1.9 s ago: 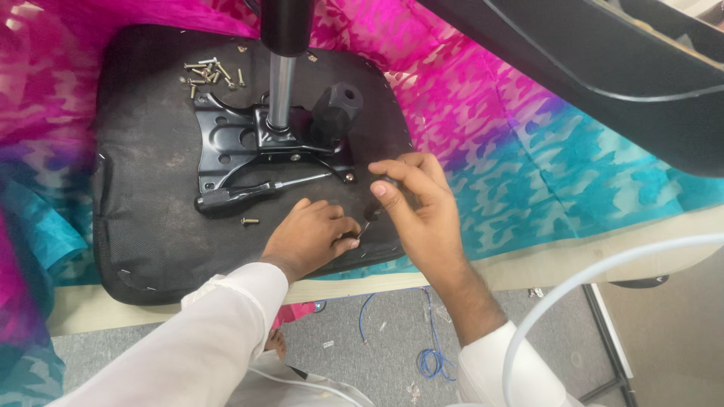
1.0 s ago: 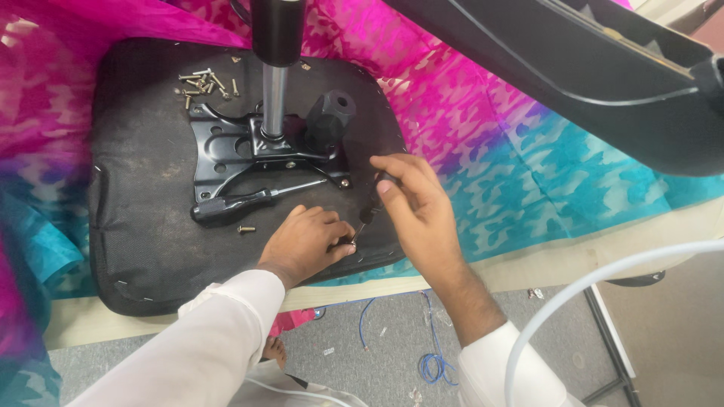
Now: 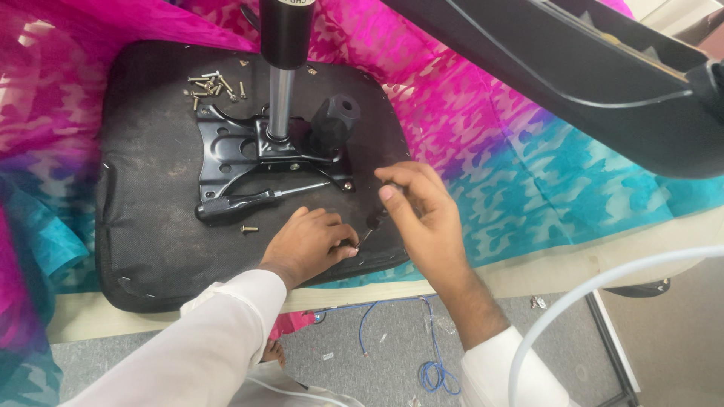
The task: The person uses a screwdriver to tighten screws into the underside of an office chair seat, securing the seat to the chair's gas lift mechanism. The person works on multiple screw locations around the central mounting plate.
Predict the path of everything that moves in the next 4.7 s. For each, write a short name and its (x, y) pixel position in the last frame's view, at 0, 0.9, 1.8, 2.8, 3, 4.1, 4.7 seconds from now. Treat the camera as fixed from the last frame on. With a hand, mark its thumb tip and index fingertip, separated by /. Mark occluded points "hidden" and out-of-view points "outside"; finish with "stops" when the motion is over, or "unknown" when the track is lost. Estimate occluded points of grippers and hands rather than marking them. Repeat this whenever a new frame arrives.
right hand: (385, 190)/(379, 173) (393, 186)/(382, 167) (398, 187)/(388, 167) (395, 190)/(388, 168) (388, 190)/(387, 171) (393, 185)/(390, 164) (403, 185)/(399, 163)

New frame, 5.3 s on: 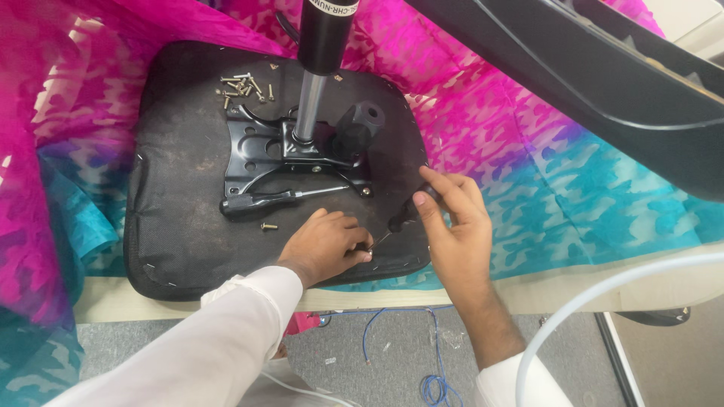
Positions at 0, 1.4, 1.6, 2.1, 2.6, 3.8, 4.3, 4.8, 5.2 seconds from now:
right hand: (417, 196)/(421, 170) (416, 203)/(413, 180) (412, 200)/(410, 185) (410, 197)/(400, 182) (406, 201)/(400, 182) (408, 201)/(410, 184) (417, 196)/(411, 177) (417, 193)/(415, 177) (407, 193)/(403, 174)

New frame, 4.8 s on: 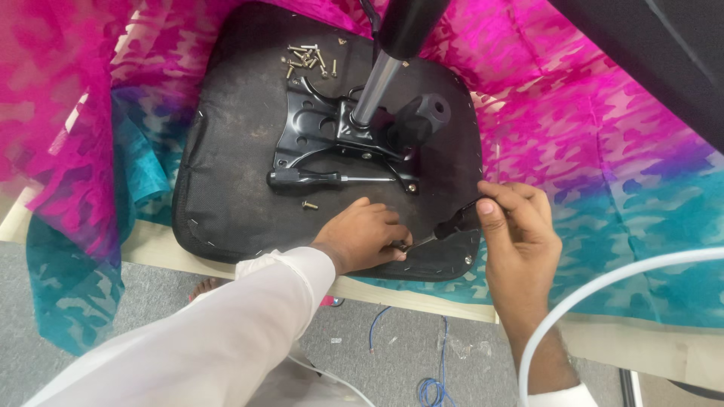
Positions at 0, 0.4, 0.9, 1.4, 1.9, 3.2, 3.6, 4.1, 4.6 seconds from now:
right hand: (481, 201)/(481, 182) (471, 199)/(470, 178) (483, 198)/(474, 184) (477, 199)/(477, 179) (475, 198)/(473, 178) (467, 200)/(467, 183) (470, 203)/(470, 182) (465, 212)/(470, 194) (469, 214)/(472, 201)

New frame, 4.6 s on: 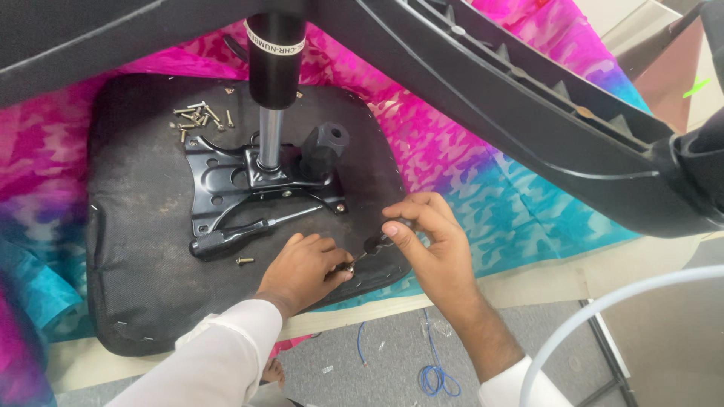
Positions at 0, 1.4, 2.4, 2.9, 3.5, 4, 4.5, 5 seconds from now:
black-handled screwdriver: (377, 242) (376, 246) (376, 242) (376, 256) (395, 258) (355, 268) (346, 270) (347, 271)
left hand: (351, 275)/(349, 262) (348, 278)/(350, 270) (357, 284)/(355, 272) (354, 283)/(355, 276) (347, 267)/(346, 264) (327, 263)/(330, 250) (269, 241)/(255, 207) (257, 246)/(247, 220)
right hand: (386, 229)/(386, 215) (393, 233)/(390, 206) (396, 227)/(389, 204) (388, 230)/(387, 222) (425, 223)/(414, 220) (371, 223)/(362, 220) (358, 223)/(350, 221) (359, 227)/(352, 226)

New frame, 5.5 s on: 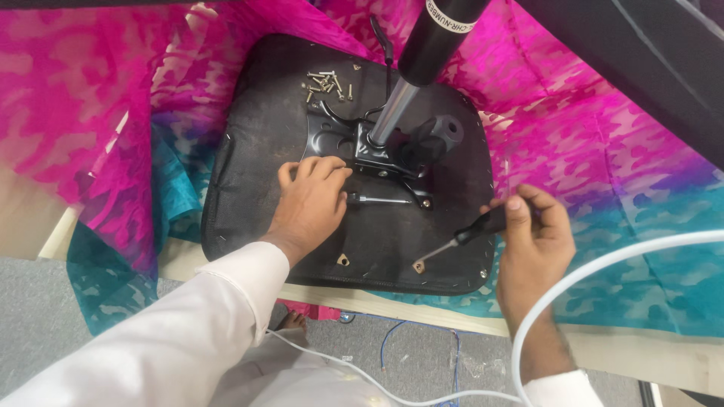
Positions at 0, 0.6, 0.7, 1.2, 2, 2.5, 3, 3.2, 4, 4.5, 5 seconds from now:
black-handled screwdriver: (471, 232) (485, 184) (485, 188) (483, 190) (483, 189) (483, 189) (510, 162) (496, 163) (473, 164) stops
left hand: (343, 195)/(349, 172) (364, 257)/(383, 238) (367, 261)/(386, 238) (380, 273)/(391, 242) stops
right hand: (514, 200)/(518, 190) (519, 153)/(527, 148) (515, 157)/(525, 151) (480, 183)/(524, 152) (481, 185)/(523, 152) (481, 186)/(526, 150) (505, 162)/(560, 120) (492, 165)/(542, 123) (468, 168)/(506, 125) (469, 171)/(496, 127) (468, 177)/(496, 134)

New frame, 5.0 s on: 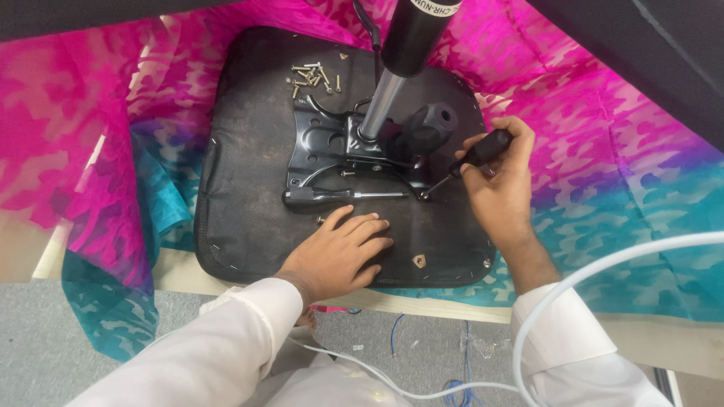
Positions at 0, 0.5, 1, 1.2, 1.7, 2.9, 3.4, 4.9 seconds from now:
right hand: (467, 169)/(495, 123) (474, 166)/(504, 120) (470, 146)/(484, 121) (472, 138)/(485, 114) (482, 142)/(492, 125) (469, 152)/(470, 131) (481, 148)/(482, 130) (487, 138)/(485, 114)

